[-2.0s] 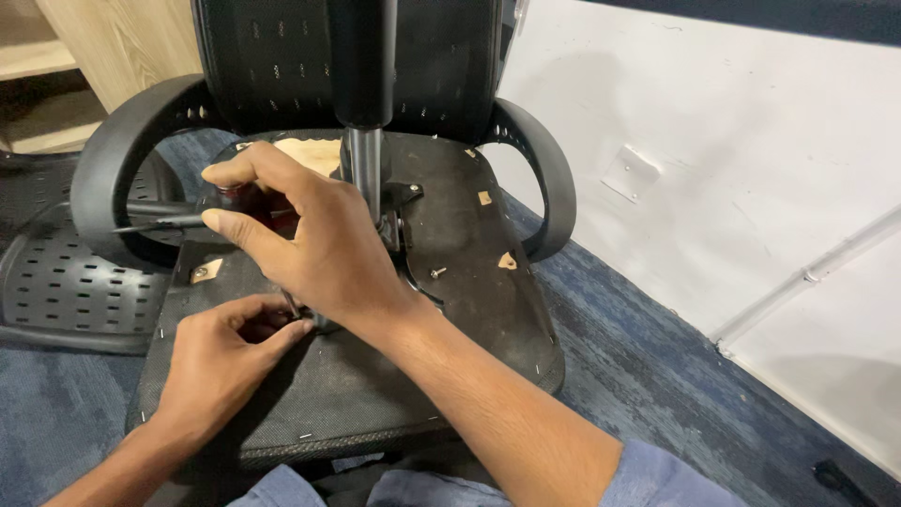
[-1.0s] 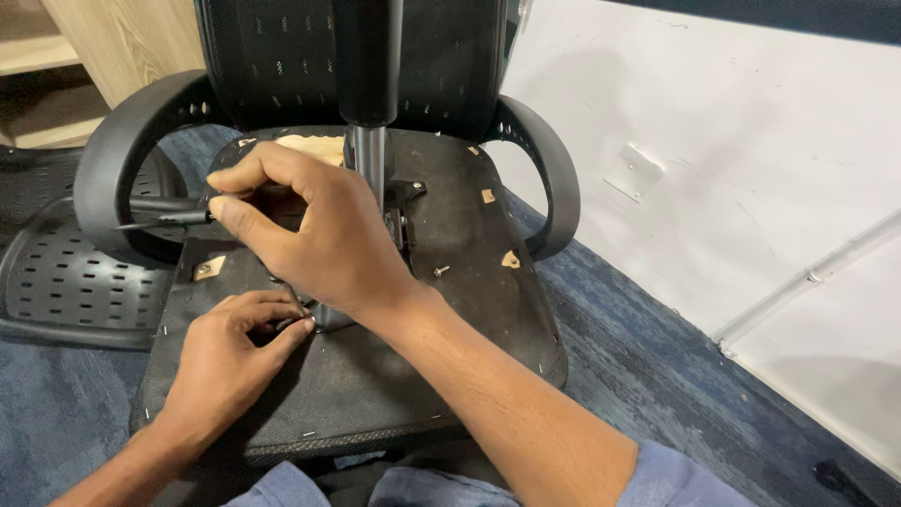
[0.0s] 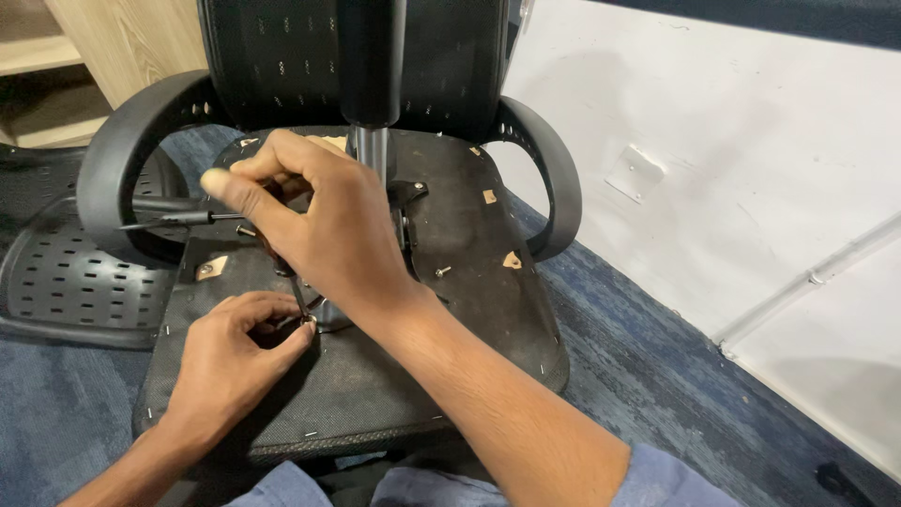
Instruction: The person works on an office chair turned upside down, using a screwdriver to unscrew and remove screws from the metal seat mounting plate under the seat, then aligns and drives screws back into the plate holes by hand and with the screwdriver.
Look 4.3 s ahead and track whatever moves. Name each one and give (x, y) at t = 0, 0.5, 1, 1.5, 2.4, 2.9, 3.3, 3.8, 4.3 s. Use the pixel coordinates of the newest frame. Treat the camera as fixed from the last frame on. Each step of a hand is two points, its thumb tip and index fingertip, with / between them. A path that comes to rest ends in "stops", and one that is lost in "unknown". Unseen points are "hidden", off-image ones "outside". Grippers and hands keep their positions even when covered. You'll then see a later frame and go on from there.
red and black screwdriver: (277, 249) (282, 240) (295, 226) (287, 223) (283, 218) (287, 218) (283, 227) (289, 216) (293, 216)
right hand: (215, 188)/(239, 197) (237, 174)/(252, 173) (239, 185)/(248, 174) (234, 194)/(236, 178) (248, 200)/(255, 174) (254, 197)/(259, 188) (228, 203)/(239, 190) (240, 189)/(249, 174) (247, 197)/(250, 177)

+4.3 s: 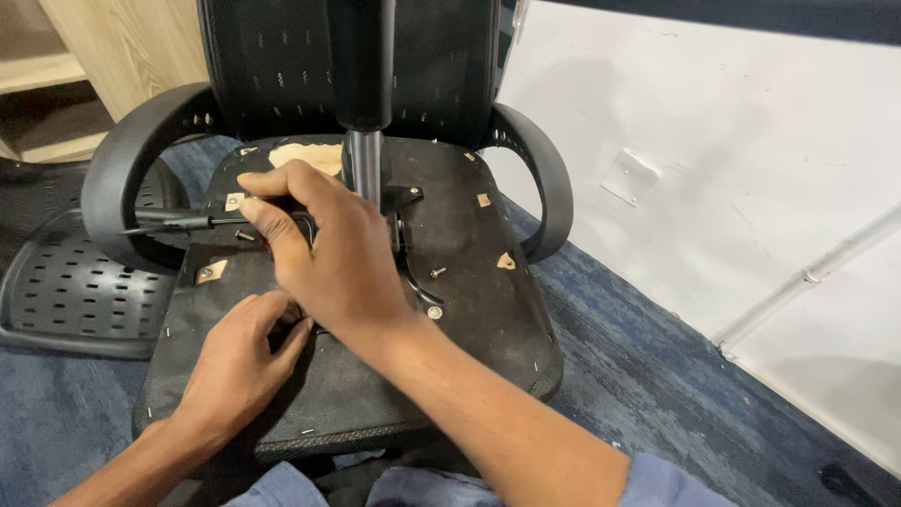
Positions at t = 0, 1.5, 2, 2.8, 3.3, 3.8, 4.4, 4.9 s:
red and black screwdriver: (293, 223) (281, 239) (271, 243) (283, 228) (272, 241) (263, 252) stops
right hand: (248, 205)/(251, 186) (233, 216)/(236, 193) (212, 212)/(215, 192) (231, 210)/(227, 177) (219, 227)/(209, 185) (200, 238)/(209, 212) (202, 243)/(200, 208) (200, 232)/(208, 208)

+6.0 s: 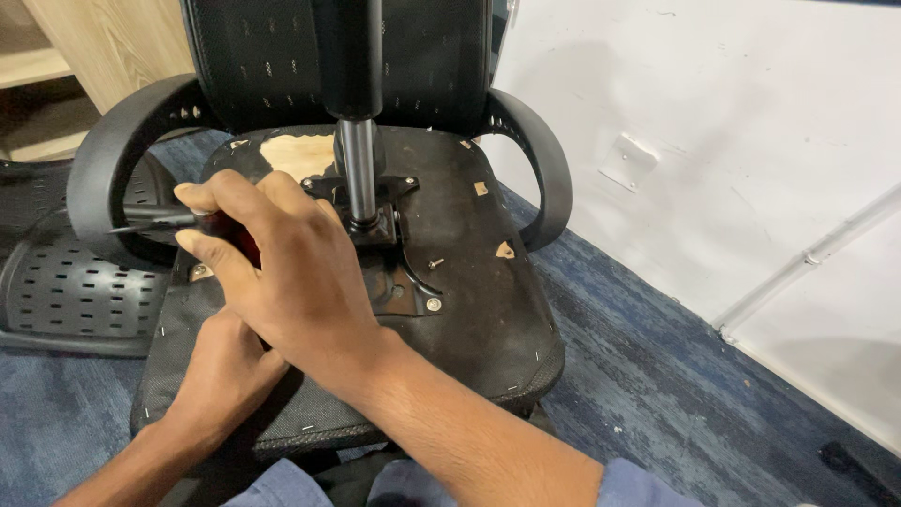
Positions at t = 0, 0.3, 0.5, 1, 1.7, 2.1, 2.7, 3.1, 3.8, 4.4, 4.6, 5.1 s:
red and black screwdriver: (244, 245) (247, 246) (248, 246) (247, 234) (257, 240) (262, 233) (239, 252) (254, 247) (266, 242) (243, 234) (239, 232) (239, 241)
right hand: (185, 242)/(190, 195) (200, 235)/(195, 188) (190, 232)/(190, 191) (182, 221)/(182, 190) (200, 215)/(202, 193) (197, 207)/(216, 191) (167, 236)/(189, 218) (197, 232)/(211, 210) (204, 228)/(230, 194) (164, 225)/(182, 197) (194, 232)/(190, 203) (173, 223)/(187, 199)

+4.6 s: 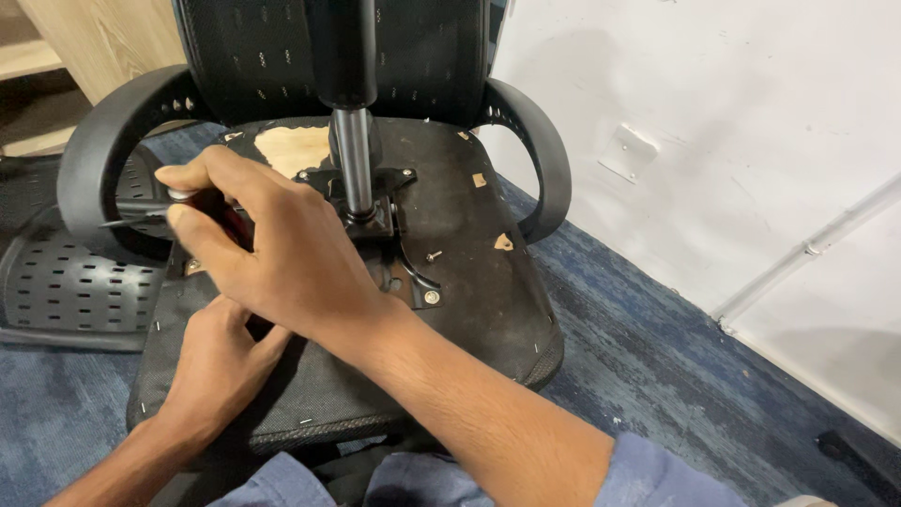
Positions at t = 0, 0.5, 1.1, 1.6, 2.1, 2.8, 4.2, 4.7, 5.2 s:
red and black screwdriver: (234, 225) (234, 234) (211, 250) (249, 222) (248, 232) (245, 224) (249, 229) (274, 220) (263, 229)
left hand: (291, 321)/(276, 306) (289, 324)/(277, 312) (299, 313)/(283, 279) (303, 324)/(293, 300) (295, 329)/(284, 301) (294, 322)/(283, 297) (297, 328)/(286, 299) (305, 315)/(293, 312) (307, 316)/(288, 308)
right hand: (189, 225)/(184, 196) (167, 215)/(181, 192) (149, 226)/(161, 214) (178, 207)/(213, 188) (173, 215)/(199, 203) (193, 213)/(201, 196) (176, 216)/(204, 200) (222, 204)/(230, 188) (210, 217)/(229, 212)

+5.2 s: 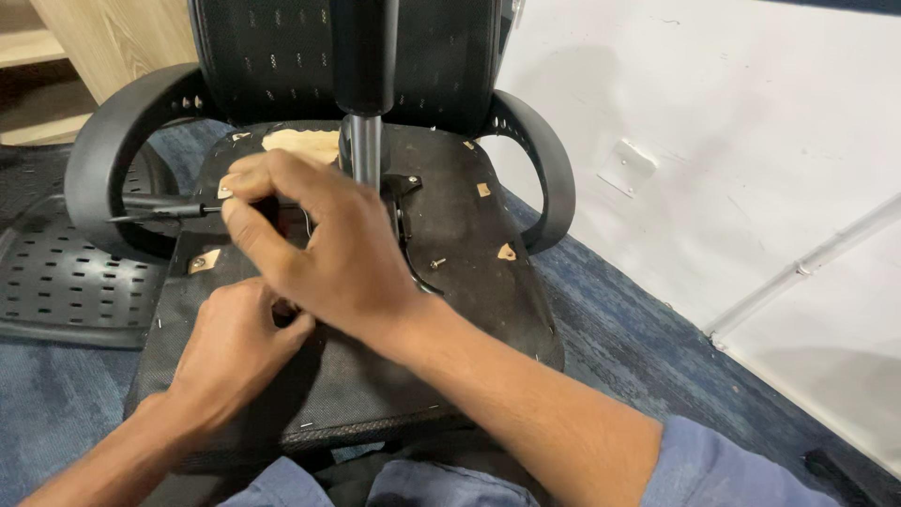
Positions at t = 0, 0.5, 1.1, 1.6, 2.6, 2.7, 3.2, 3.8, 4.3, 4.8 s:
red and black screwdriver: (282, 225) (269, 250) (266, 239) (266, 247) (292, 231) (293, 230) (298, 228) (279, 235) (292, 233) (284, 238)
left hand: (312, 314)/(293, 306) (321, 323)/(294, 287) (316, 322)/(300, 294) (308, 307)/(304, 283) (313, 307)/(297, 309) (316, 310)/(301, 311) (330, 304)/(318, 295) (326, 317)/(315, 300) (319, 317)/(314, 302) (336, 319)/(314, 285)
right hand: (231, 213)/(248, 208) (216, 245)/(231, 231) (219, 238)/(236, 219) (218, 247)/(232, 234) (239, 218)/(250, 213) (241, 219)/(252, 212) (247, 209)/(257, 198) (214, 223)/(234, 194) (232, 219)/(250, 193) (210, 211)/(252, 199)

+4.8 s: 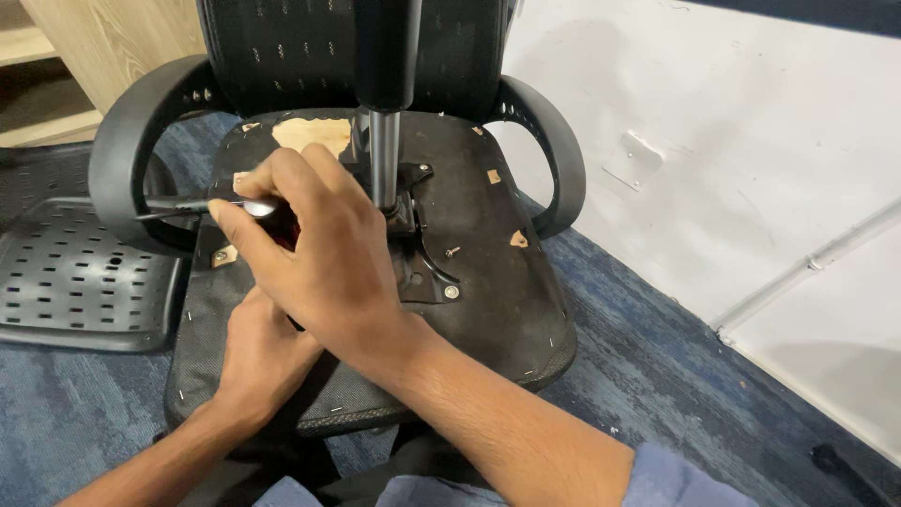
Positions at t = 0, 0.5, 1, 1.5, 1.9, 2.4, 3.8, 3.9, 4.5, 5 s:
red and black screwdriver: (286, 232) (277, 225) (289, 229) (294, 229) (294, 223) (295, 226) (293, 234) (286, 234) (376, 195) (410, 212)
left hand: (340, 313)/(317, 280) (335, 310)/(318, 290) (337, 309)/(316, 282) (326, 307)/(315, 296) (323, 308)/(314, 297) (319, 310)/(306, 301) (328, 309)/(319, 292) (327, 304)/(314, 283) (300, 297)/(301, 260) (326, 267)/(322, 251)
right hand: (211, 206)/(253, 193) (211, 207)/(239, 180) (237, 205)/(273, 190) (236, 205)/(259, 179) (252, 207)/(262, 171) (261, 209)/(266, 174) (242, 222)/(255, 179) (234, 217)/(243, 178) (325, 165)/(348, 162) (372, 178)/(387, 155)

